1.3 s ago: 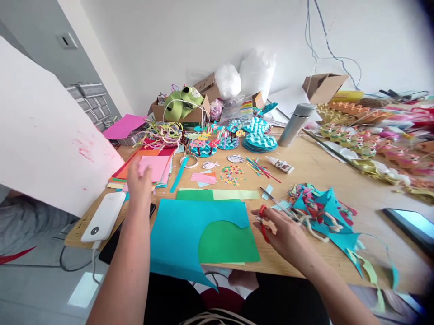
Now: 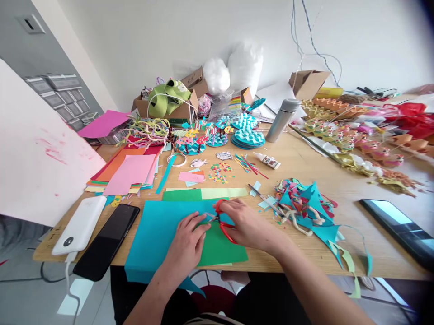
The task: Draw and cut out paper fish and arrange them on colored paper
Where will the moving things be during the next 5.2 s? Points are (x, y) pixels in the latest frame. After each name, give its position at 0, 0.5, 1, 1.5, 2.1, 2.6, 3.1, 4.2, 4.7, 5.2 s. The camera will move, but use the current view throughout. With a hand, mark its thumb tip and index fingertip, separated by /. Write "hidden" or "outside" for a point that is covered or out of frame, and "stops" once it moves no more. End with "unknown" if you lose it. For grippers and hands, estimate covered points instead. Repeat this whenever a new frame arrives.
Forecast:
red-handled scissors: (222, 222) (243, 236) (262, 228) (262, 237) stops
blue paper sheet with curved cutout: (161, 233) (161, 233) (161, 233) (161, 233) (161, 233) (161, 233) (151, 233) (87, 135) (131, 157) (123, 163)
left hand: (204, 233)/(215, 226) (204, 234)/(214, 227) (204, 233)/(214, 227) (204, 234)/(213, 227) (205, 235)/(215, 225) (204, 235)/(214, 226) (194, 233)/(194, 211) (87, 150)/(86, 147) (122, 148)/(123, 147) (153, 165)/(150, 159)
right hand: (229, 224)/(223, 221) (238, 231)/(236, 233) (258, 225)/(258, 228) (264, 234)/(269, 240) unknown

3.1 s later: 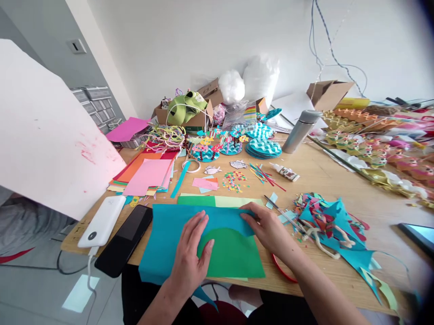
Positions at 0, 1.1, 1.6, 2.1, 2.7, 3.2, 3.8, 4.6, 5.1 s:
blue paper sheet with curved cutout: (172, 235) (119, 139) (149, 161) (143, 166) stops
larger white paper fish: (212, 170) (212, 170) (212, 170) (212, 170) (212, 170) (212, 169) (228, 175) (206, 200) (220, 206)
left hand: (208, 240)/(210, 218) (115, 152)/(114, 148) (141, 151)/(142, 150) (170, 168)/(167, 163) (222, 224)/(226, 227) (221, 225)/(228, 226) (221, 220)/(224, 219) (202, 201)/(201, 203) (214, 209)/(207, 214)
right hand: (243, 213)/(240, 214) (281, 195)/(271, 193) (278, 213)/(275, 219) (243, 244)/(239, 243) (222, 176)/(218, 173) (218, 171)/(218, 169) (232, 182)/(237, 182) (238, 217)/(243, 224) (228, 200)/(228, 204)

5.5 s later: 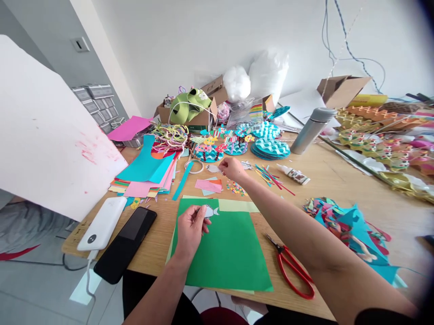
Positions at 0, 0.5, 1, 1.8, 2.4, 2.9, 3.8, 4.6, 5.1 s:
larger white paper fish: (214, 168) (215, 178) (231, 213) (232, 212) (234, 212) (236, 214) (238, 217) stops
smaller white paper fish: (209, 211) (209, 207) (205, 204) (215, 171) stops
left hand: (206, 206)/(206, 215) (208, 209)/(205, 201) (208, 207)/(203, 203) (219, 222)/(228, 220) (216, 222)/(225, 222) (215, 221)/(225, 217) (230, 232)/(236, 223) stops
right hand: (221, 168)/(219, 170) (223, 177)/(224, 179) (234, 205)/(232, 206) (230, 195)/(224, 192) (243, 213)/(243, 214) (246, 215)/(246, 218) (247, 216)/(245, 212) (249, 223)/(246, 217) (249, 222)/(246, 217)

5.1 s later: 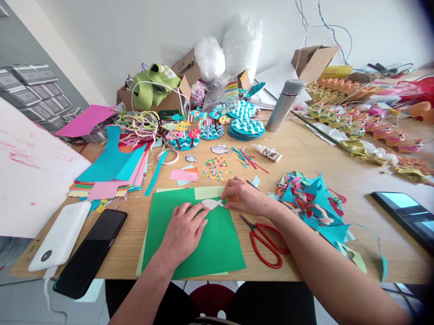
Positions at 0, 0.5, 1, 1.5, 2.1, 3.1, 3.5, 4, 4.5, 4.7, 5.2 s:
larger white paper fish: (211, 204) (211, 204) (210, 205) (210, 205) (210, 206) (209, 204) (208, 205) (208, 205) (196, 166) (188, 155) (186, 152)
left hand: (206, 221)/(211, 209) (206, 221)/(212, 210) (207, 222)/(212, 210) (216, 223)/(213, 211) (219, 226)/(216, 209) (218, 226)/(215, 208) (219, 226)/(214, 207) (219, 226)/(214, 207) (216, 225)/(211, 203) (217, 225)/(211, 205) (220, 225)/(210, 206)
right hand: (224, 207)/(221, 202) (225, 207)/(222, 202) (224, 207)/(221, 202) (225, 207)/(222, 201) (226, 207)/(222, 201) (225, 207)/(222, 200) (225, 207)/(222, 200) (222, 200)/(220, 200) (207, 166)/(207, 164) (198, 155)/(195, 152) (193, 162)/(196, 161)

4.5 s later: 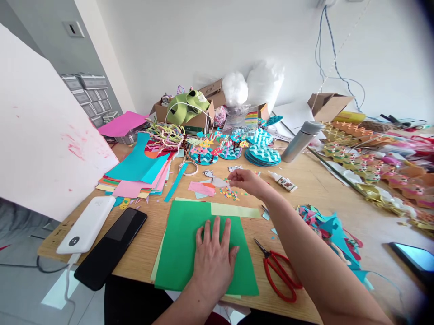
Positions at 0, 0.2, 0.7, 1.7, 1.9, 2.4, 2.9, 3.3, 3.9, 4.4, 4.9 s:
larger white paper fish: (218, 182) (209, 171) (207, 167) stops
smaller white paper fish: (208, 173) (208, 173) (208, 173) (208, 173) (208, 173) (208, 173) (208, 173) (208, 173) (208, 173) (208, 175) (216, 184)
right hand: (228, 185)/(227, 182) (217, 172)/(215, 169) (212, 178)/(214, 177) (215, 177)/(215, 178) (216, 176)/(216, 177) (215, 178)/(216, 177) (215, 179)/(215, 176) (209, 179)/(213, 177) (215, 176)/(214, 174) (206, 180)/(212, 173) (219, 186)/(218, 184)

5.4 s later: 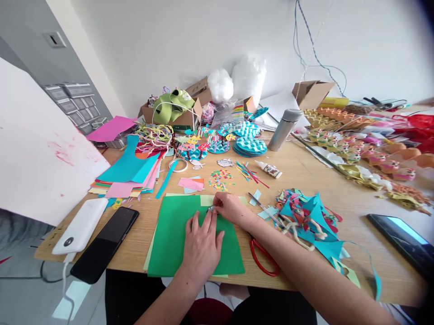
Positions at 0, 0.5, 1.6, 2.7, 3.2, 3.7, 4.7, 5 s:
right hand: (218, 209)/(214, 207) (234, 201)/(220, 204) (241, 206)/(224, 209) (240, 208)/(223, 210) stops

